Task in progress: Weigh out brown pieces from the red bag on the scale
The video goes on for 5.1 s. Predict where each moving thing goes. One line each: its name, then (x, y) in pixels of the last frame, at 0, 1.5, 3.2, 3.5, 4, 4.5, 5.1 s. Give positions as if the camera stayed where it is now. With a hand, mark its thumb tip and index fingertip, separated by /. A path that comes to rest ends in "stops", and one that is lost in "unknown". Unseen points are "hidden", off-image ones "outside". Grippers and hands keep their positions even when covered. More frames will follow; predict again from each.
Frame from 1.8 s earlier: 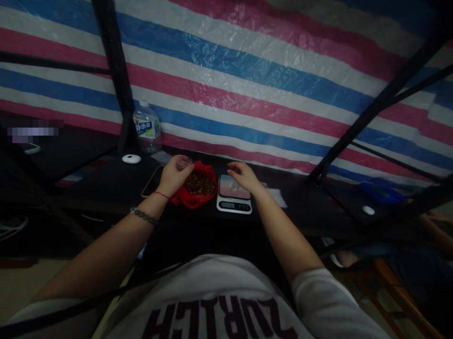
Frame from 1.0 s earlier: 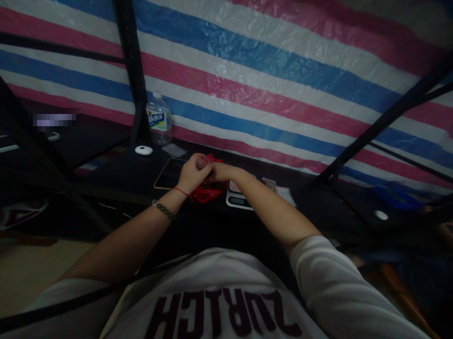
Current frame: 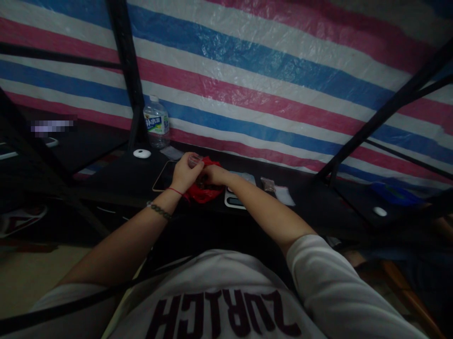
small clear plastic bag: (193, 160) (195, 162) (205, 178) (204, 177) (203, 173) (197, 162) (199, 165)
bunch of brown pieces: hidden hidden hidden hidden hidden (211, 176) (230, 169)
left hand: (202, 164)/(199, 157) (203, 164)/(200, 158) (211, 186)/(207, 180) (209, 186)/(204, 181) (210, 180)/(207, 176) (208, 168)/(203, 162) (209, 172)/(205, 165)
right hand: (206, 182)/(199, 181) (201, 185)/(196, 184) (221, 184)/(217, 173) (216, 182)/(211, 180) (208, 185)/(205, 180) (209, 182)/(208, 174) (228, 175)/(227, 164)

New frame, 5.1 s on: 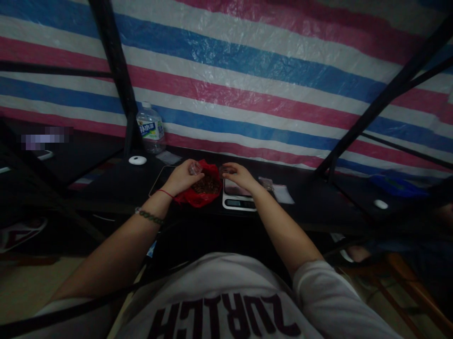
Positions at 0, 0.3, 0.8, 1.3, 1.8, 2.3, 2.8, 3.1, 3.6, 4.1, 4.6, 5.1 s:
bunch of brown pieces: (225, 170) (243, 180) stops
left hand: (204, 175)/(200, 168) (208, 173)/(201, 168) (199, 165)/(193, 162) (199, 166)/(193, 163) (199, 167)/(194, 164) (201, 167)/(195, 164) (201, 168)/(195, 165) stops
right hand: (223, 176)/(223, 166) (243, 181)/(243, 172) (203, 189)/(193, 186) (196, 189)/(189, 187) (202, 185)/(197, 186) (242, 172)/(237, 171) (245, 178)/(240, 177) (245, 179)/(239, 177) (245, 179)/(240, 179) (244, 175)/(241, 175) (274, 203)/(272, 201) (254, 176)/(251, 175)

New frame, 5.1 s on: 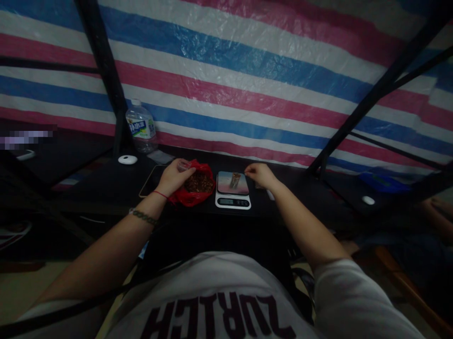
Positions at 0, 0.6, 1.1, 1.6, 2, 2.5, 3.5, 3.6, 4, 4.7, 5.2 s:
right hand: (247, 174)/(244, 174) (237, 175)/(235, 173) (237, 173)/(235, 174) (238, 172)/(235, 172) (236, 172)/(234, 174) (232, 169)/(229, 170) (197, 184)/(193, 185) (197, 187)/(192, 185) (197, 191)/(193, 190) (217, 170)/(212, 168) (235, 176)/(229, 175)

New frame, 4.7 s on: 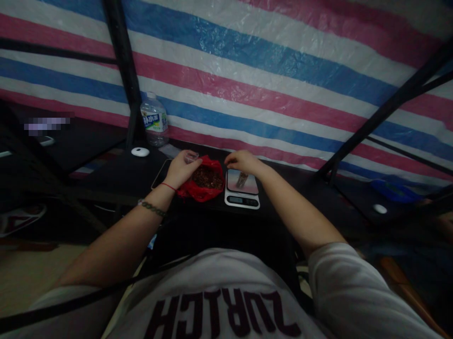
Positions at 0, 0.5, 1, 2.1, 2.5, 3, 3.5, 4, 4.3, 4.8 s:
right hand: (228, 168)/(223, 166) (245, 174)/(240, 174) (244, 178)/(239, 175) (253, 174)/(253, 174) (252, 189)/(249, 190) (217, 171)/(212, 171) (247, 173)/(243, 169) (245, 177)/(242, 174) (245, 175)/(244, 173) (229, 167)/(225, 164)

